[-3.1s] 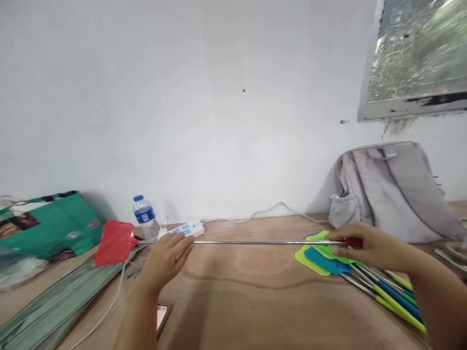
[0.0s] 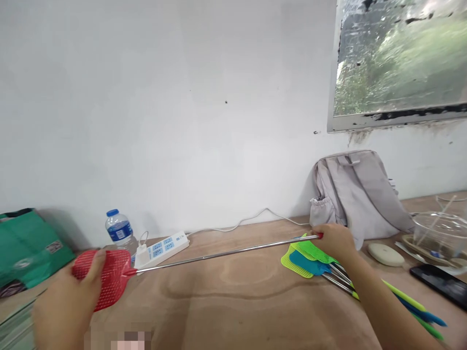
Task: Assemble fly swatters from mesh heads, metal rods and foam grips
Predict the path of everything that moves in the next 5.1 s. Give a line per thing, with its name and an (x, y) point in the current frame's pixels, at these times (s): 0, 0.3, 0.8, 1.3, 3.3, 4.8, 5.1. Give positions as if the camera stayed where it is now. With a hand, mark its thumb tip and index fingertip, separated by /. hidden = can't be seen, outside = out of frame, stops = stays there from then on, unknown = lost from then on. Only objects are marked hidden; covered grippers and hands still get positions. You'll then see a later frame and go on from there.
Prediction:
red mesh swatter head: (104, 278) (122, 270) (150, 261) (178, 261) (320, 254) stops
telescopic metal rod: (226, 254) (236, 250) (240, 251) (243, 260) (368, 284) stops
red foam grip: (319, 235) (325, 235) (304, 241) (285, 257) (426, 320) stops
left hand: (96, 264)/(83, 282) (124, 247)/(105, 271) (147, 242)/(134, 257) (173, 245)/(165, 252) (246, 302)/(245, 289) unknown
right hand: (312, 235)/(317, 242) (317, 235)/(325, 242) (299, 241)/(302, 249) (284, 257)/(284, 264) (365, 317)/(354, 302) unknown

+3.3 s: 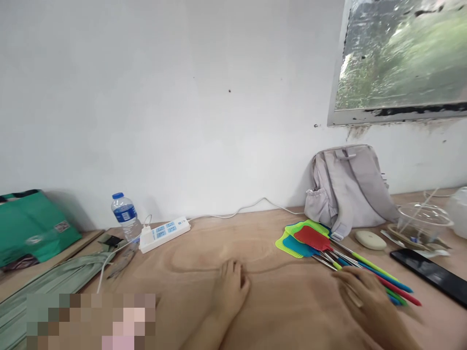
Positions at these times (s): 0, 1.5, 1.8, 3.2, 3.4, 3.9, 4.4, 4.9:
red mesh swatter head: (312, 237) (312, 237) (312, 237) hidden (280, 242) (237, 279) (222, 257) (220, 251)
telescopic metal rod: (354, 261) (354, 261) (354, 261) hidden (314, 263) (270, 303) (247, 271) (246, 271)
red foam grip: (400, 291) (400, 291) (400, 291) hidden hidden (325, 326) (292, 287) (291, 290)
right hand: (347, 289)/(339, 278) outside outside unknown

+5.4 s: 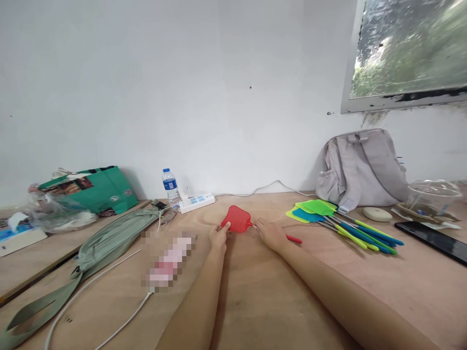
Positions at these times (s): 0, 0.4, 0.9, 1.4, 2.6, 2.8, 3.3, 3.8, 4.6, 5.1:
red mesh swatter head: (236, 220) (238, 216) (230, 220) (230, 221) (229, 217) (242, 215) (240, 226) (237, 222) (224, 214) (222, 212)
telescopic metal rod: (255, 227) (257, 225) (249, 229) (251, 230) (247, 228) (259, 224) (259, 228) (255, 235) (266, 226) (277, 215)
red foam grip: (293, 238) (290, 239) (286, 241) (286, 244) (284, 245) (296, 239) (297, 236) (295, 241) (285, 235) (277, 231)
right hand: (256, 227)/(254, 226) (257, 223)/(256, 230) (249, 229)/(246, 229) (250, 229)/(248, 231) (248, 229)/(244, 225) (259, 226)/(256, 224) (258, 230)/(252, 226) (254, 236)/(254, 237) (265, 226)/(268, 233) (275, 210)/(276, 217)

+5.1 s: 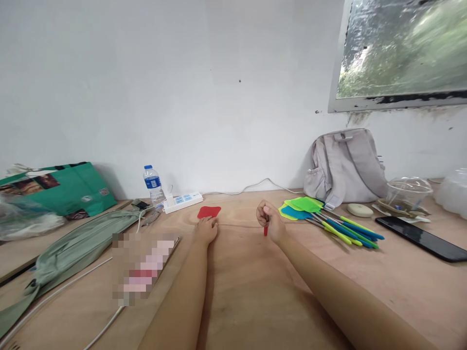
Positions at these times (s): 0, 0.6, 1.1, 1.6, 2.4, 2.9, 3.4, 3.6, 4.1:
telescopic metal rod: (265, 214) (289, 216) (280, 222) (274, 226) (264, 229) (263, 234) (263, 233) (265, 233) (266, 229)
red foam grip: (266, 230) (266, 227) (247, 237) (251, 249) (242, 259) (235, 267) stops
left hand: (216, 223)/(216, 219) (226, 220)/(229, 212) (267, 233)/(271, 231) (272, 239)/(273, 233) (266, 240)/(267, 241) (256, 254)/(247, 250) (256, 250)/(249, 248) (259, 251)/(251, 249) (255, 246)/(248, 252)
right hand: (263, 209)/(264, 216) (298, 204)/(290, 216) (284, 210)/(283, 224) (272, 209)/(281, 222) (268, 205)/(269, 223) (271, 204)/(274, 220) (283, 206)/(282, 222) (284, 208)/(282, 222) (289, 210)/(285, 220)

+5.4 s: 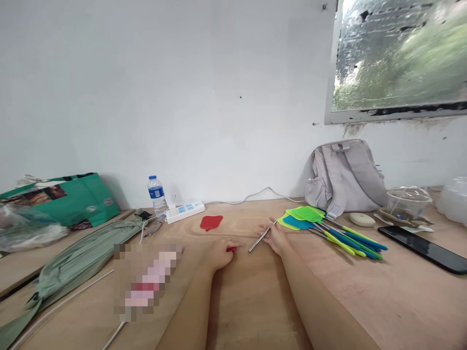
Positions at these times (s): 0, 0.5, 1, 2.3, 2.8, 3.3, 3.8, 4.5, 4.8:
telescopic metal rod: (262, 236) (262, 239) (254, 235) (240, 223) stops
red foam grip: (231, 249) (235, 254) (232, 253) (220, 253) (222, 253) (223, 253) (227, 253) (232, 251) (231, 256)
left hand: (226, 257)/(245, 246) (230, 255)/(244, 247) (225, 255)/(235, 252) stops
right hand: (267, 223)/(270, 219) (255, 237)/(255, 225) (252, 239)/(249, 228) (243, 234)/(236, 231) (247, 238)/(239, 232) (264, 256)/(256, 255) (271, 246)/(266, 245) (329, 225)/(331, 227) (331, 225)/(334, 227)

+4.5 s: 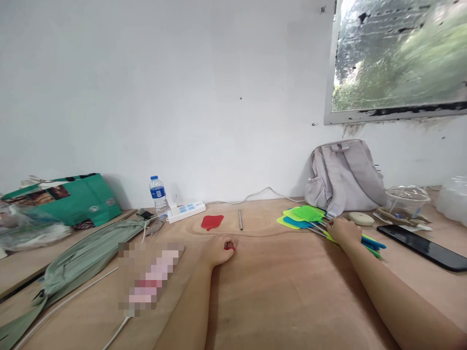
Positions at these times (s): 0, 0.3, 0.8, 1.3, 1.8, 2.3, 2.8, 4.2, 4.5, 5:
red foam grip: (232, 247) (232, 252) (231, 263) stops
green mesh swatter head: (305, 213) (305, 212) (277, 205) (248, 227) (245, 229) (246, 229) (245, 227) (207, 215) (199, 220) (206, 221)
metal rod with green grip: (344, 236) (345, 236) (322, 225) (297, 242) (282, 244) (283, 243) (293, 247) (250, 257) (253, 255) (248, 247)
left hand: (229, 251)/(234, 250) (230, 250)/(235, 249) (234, 242)/(240, 233) (246, 232)/(245, 231) (244, 233)/(243, 230) (243, 232)/(241, 230) (242, 231)/(239, 229) (207, 224)/(205, 225) (195, 222)/(190, 222) (198, 216)/(197, 215)
right hand: (329, 224)/(330, 226) (331, 224)/(333, 226) (296, 216)/(295, 212) (271, 239)/(269, 238) (268, 241)/(267, 247) (267, 241)/(268, 253) (270, 241)/(264, 238) (225, 267)/(222, 265) (228, 267)/(227, 265) (225, 262)/(225, 259)

